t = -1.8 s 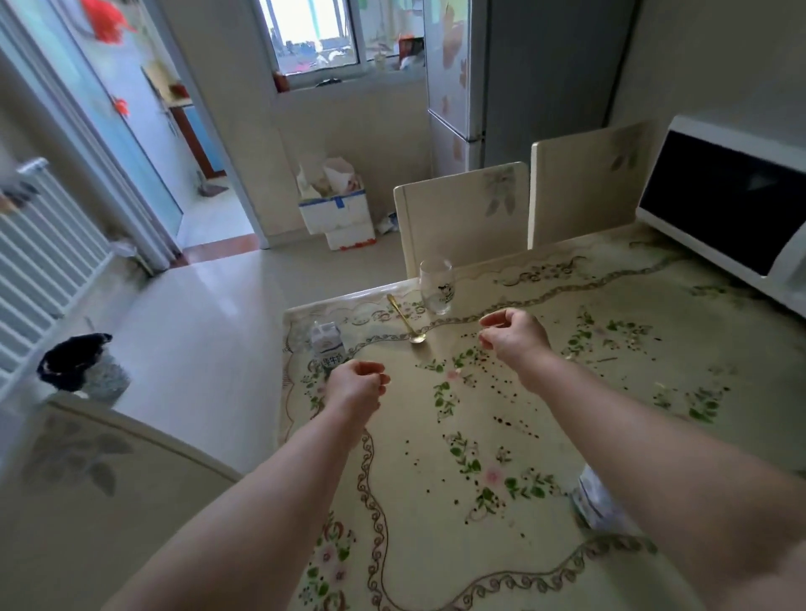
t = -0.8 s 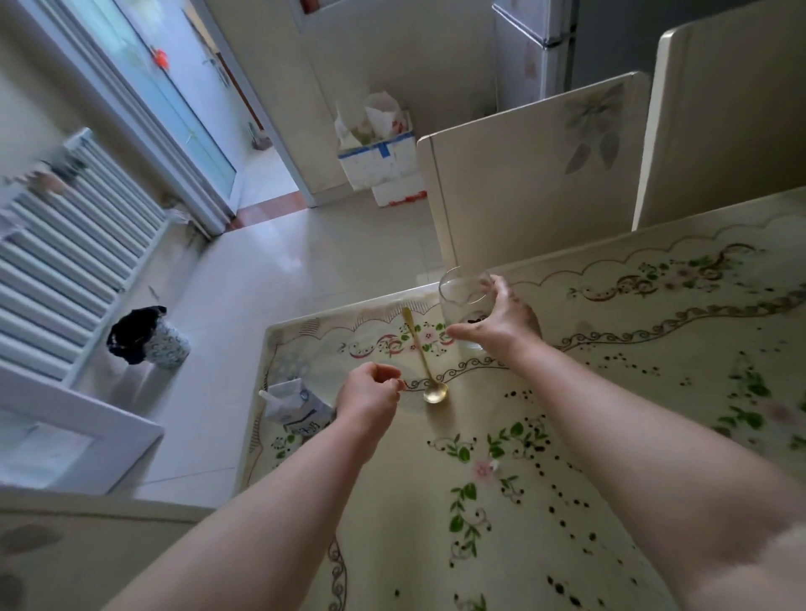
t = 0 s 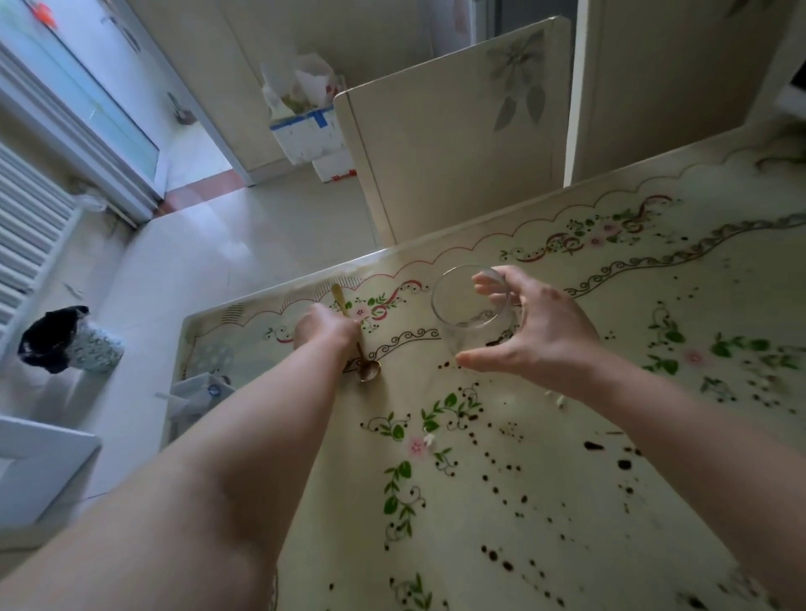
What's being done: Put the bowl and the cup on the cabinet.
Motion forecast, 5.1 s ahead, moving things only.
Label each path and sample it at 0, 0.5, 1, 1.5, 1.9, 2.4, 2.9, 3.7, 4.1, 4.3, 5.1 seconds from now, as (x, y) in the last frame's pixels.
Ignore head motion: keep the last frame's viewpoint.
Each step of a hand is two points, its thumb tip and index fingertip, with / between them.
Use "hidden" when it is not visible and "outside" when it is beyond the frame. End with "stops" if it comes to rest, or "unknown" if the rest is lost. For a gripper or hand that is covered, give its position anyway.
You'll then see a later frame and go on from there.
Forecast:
clear glass cup: (476, 315) (468, 334) (448, 472) hidden hidden hidden hidden hidden hidden hidden hidden
long gold spoon: (354, 335) (353, 337) (148, 348) hidden hidden hidden hidden hidden hidden hidden hidden
left hand: (358, 318)/(344, 331) (363, 327)/(355, 328) (137, 300)/(146, 310) unknown
right hand: (453, 364)/(468, 278) (445, 391)/(462, 297) (390, 600)/(446, 395) unknown

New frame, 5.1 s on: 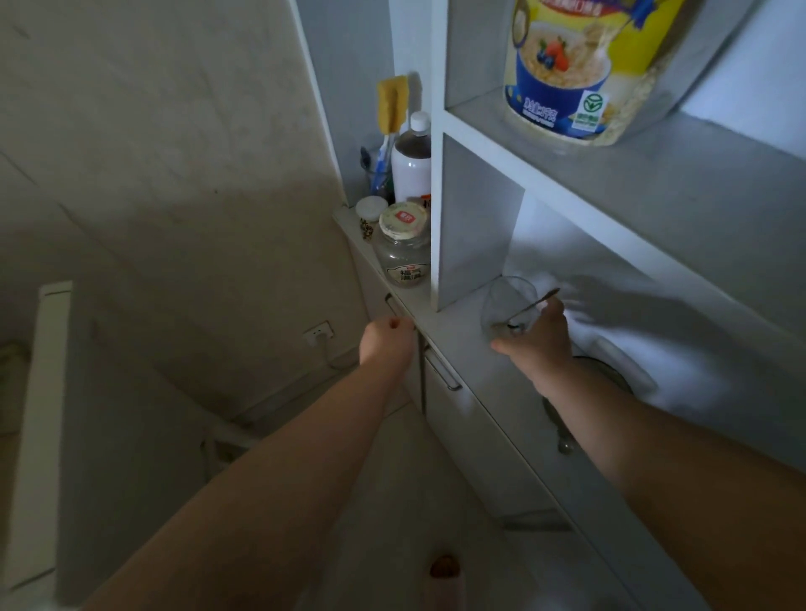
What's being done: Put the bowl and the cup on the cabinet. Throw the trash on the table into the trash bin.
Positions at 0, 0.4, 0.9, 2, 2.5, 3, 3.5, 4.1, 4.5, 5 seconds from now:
left hand: (403, 324)/(414, 331) (377, 373)/(389, 388) outside unknown
right hand: (495, 333)/(538, 304) (519, 366)/(516, 355) outside unknown

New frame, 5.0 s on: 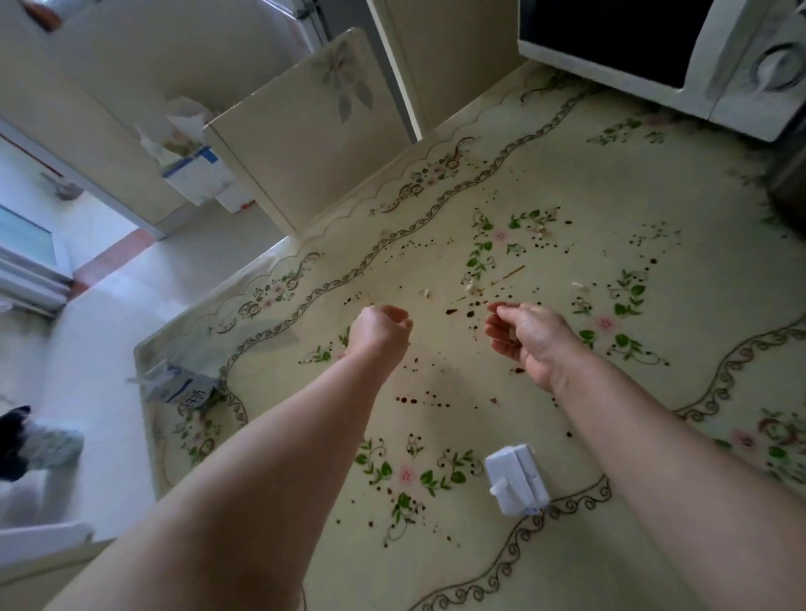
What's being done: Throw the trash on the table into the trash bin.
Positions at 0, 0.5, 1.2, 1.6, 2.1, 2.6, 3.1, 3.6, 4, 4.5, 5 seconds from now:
small pale food scraps: (541, 339) (533, 324) (577, 329) (644, 346) (649, 333) (632, 316) (624, 293) (587, 300) (506, 315) (383, 427) (400, 488)
left hand: (410, 314)/(409, 311) (477, 276)/(470, 277) (574, 309)/(562, 312) (566, 284)/(567, 279) (582, 287)/(573, 280) (525, 240)/(520, 232) (544, 223)/(542, 224) (578, 273)/(573, 271) (437, 279)/(437, 279) (267, 374)/(277, 369) (336, 412)/(338, 408)
right hand: (499, 310)/(487, 307) (521, 304)/(510, 299) (592, 297)/(562, 300) (653, 315)/(626, 314) (658, 302)/(629, 302) (643, 289)/(616, 289) (634, 266)/(612, 266) (604, 267)/(574, 275) (526, 281)/(491, 288) (383, 396)/(361, 400) (394, 463)/(375, 457)

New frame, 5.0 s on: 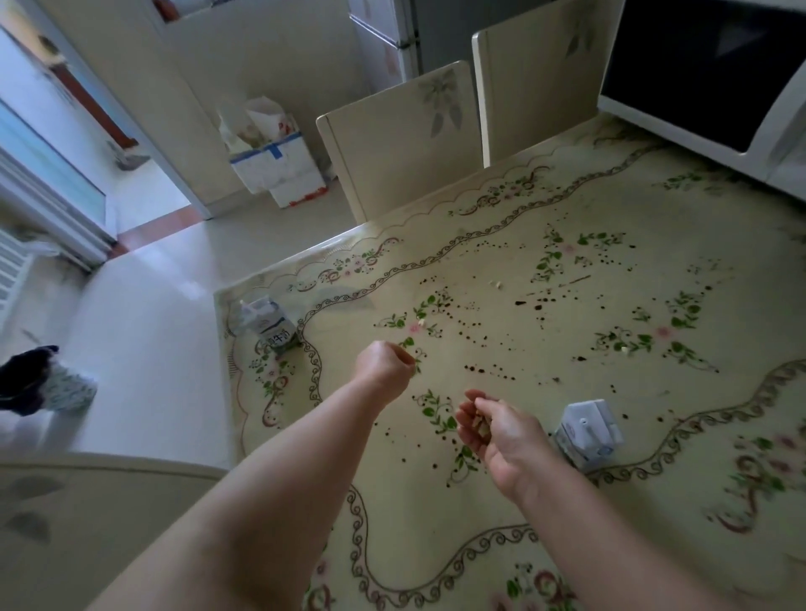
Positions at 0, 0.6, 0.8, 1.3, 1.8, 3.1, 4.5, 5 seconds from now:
small pale food scraps: (481, 426) (490, 412) (488, 405) (486, 415) (504, 467) hidden hidden (635, 354)
left hand: (415, 364)/(415, 363) (423, 315)/(419, 311) (414, 312)/(419, 314) (464, 366)/(465, 363) (488, 408)/(482, 405) (512, 328)/(512, 328) (528, 286)/(526, 283) (622, 322)/(621, 319)
right hand: (476, 405)/(462, 396) (488, 392)/(473, 384) (487, 385)/(474, 378) (493, 388)/(473, 390) (507, 435)/(490, 434) (624, 348)/(638, 345) (616, 326)/(622, 329) (635, 321)/(619, 324)

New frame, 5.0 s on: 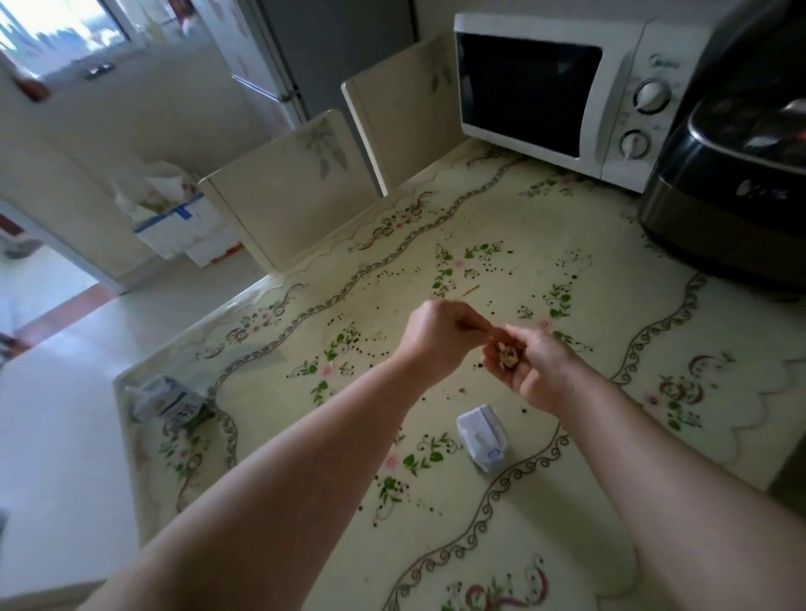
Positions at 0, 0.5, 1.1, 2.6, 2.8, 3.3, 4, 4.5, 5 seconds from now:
small milk carton: (482, 437) (482, 437) (482, 437) (281, 423) (280, 427) (261, 472) outside outside hidden
small milk carton: (170, 403) (170, 403) (170, 403) (172, 394) (174, 396) (160, 455) outside outside hidden
left hand: (486, 330)/(486, 327) (380, 381)/(383, 379) (292, 449)/(299, 448) (189, 388)/(139, 390) (190, 392)/(151, 392) (170, 464)/(125, 458) outside unknown
right hand: (502, 325)/(488, 331) (521, 437)/(511, 432) (448, 470)/(503, 434) (258, 440)/(278, 410) (260, 442)/(275, 412) (220, 509)/(263, 450) outside outside unknown

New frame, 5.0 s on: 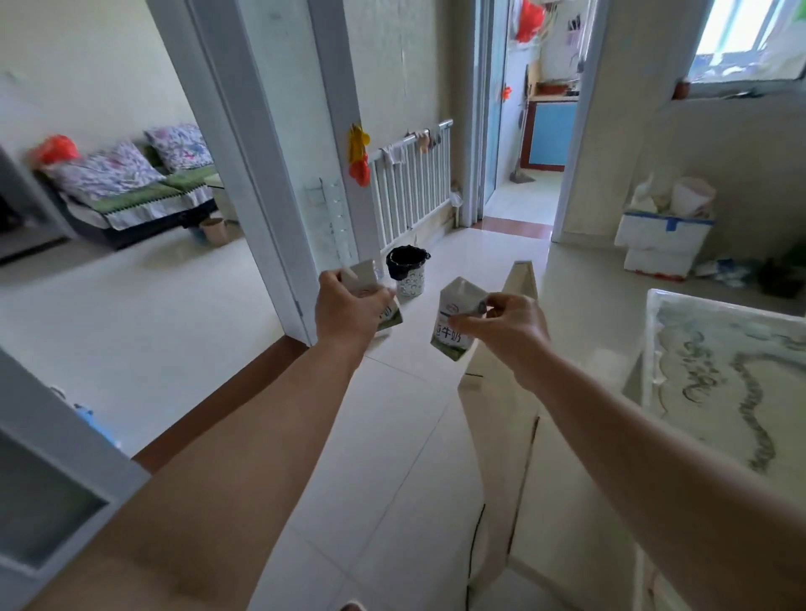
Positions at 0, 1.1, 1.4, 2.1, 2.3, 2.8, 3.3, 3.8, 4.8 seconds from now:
small milk carton: (457, 317) (381, 229) (393, 214) (415, 188) (424, 187) (440, 179) (426, 179) (420, 187) (416, 194)
small milk carton: (371, 294) (343, 222) (361, 207) (388, 187) (396, 186) (405, 178) (398, 183) (400, 194) (405, 201)
left hand: (391, 287)/(356, 278) (355, 228)/(342, 220) (371, 212)/(360, 206) (395, 193)/(390, 189) (402, 192)/(396, 190) (407, 185)/(399, 184) (400, 190)/(392, 189) (402, 198)/(393, 200) (396, 200)/(391, 203)
right hand: (449, 323)/(466, 314) (377, 228)/(384, 225) (390, 213)/(397, 210) (413, 188)/(417, 186) (421, 186)/(426, 185) (438, 178)/(440, 179) (425, 180)/(427, 177) (419, 187)/(420, 187) (416, 194)/(416, 194)

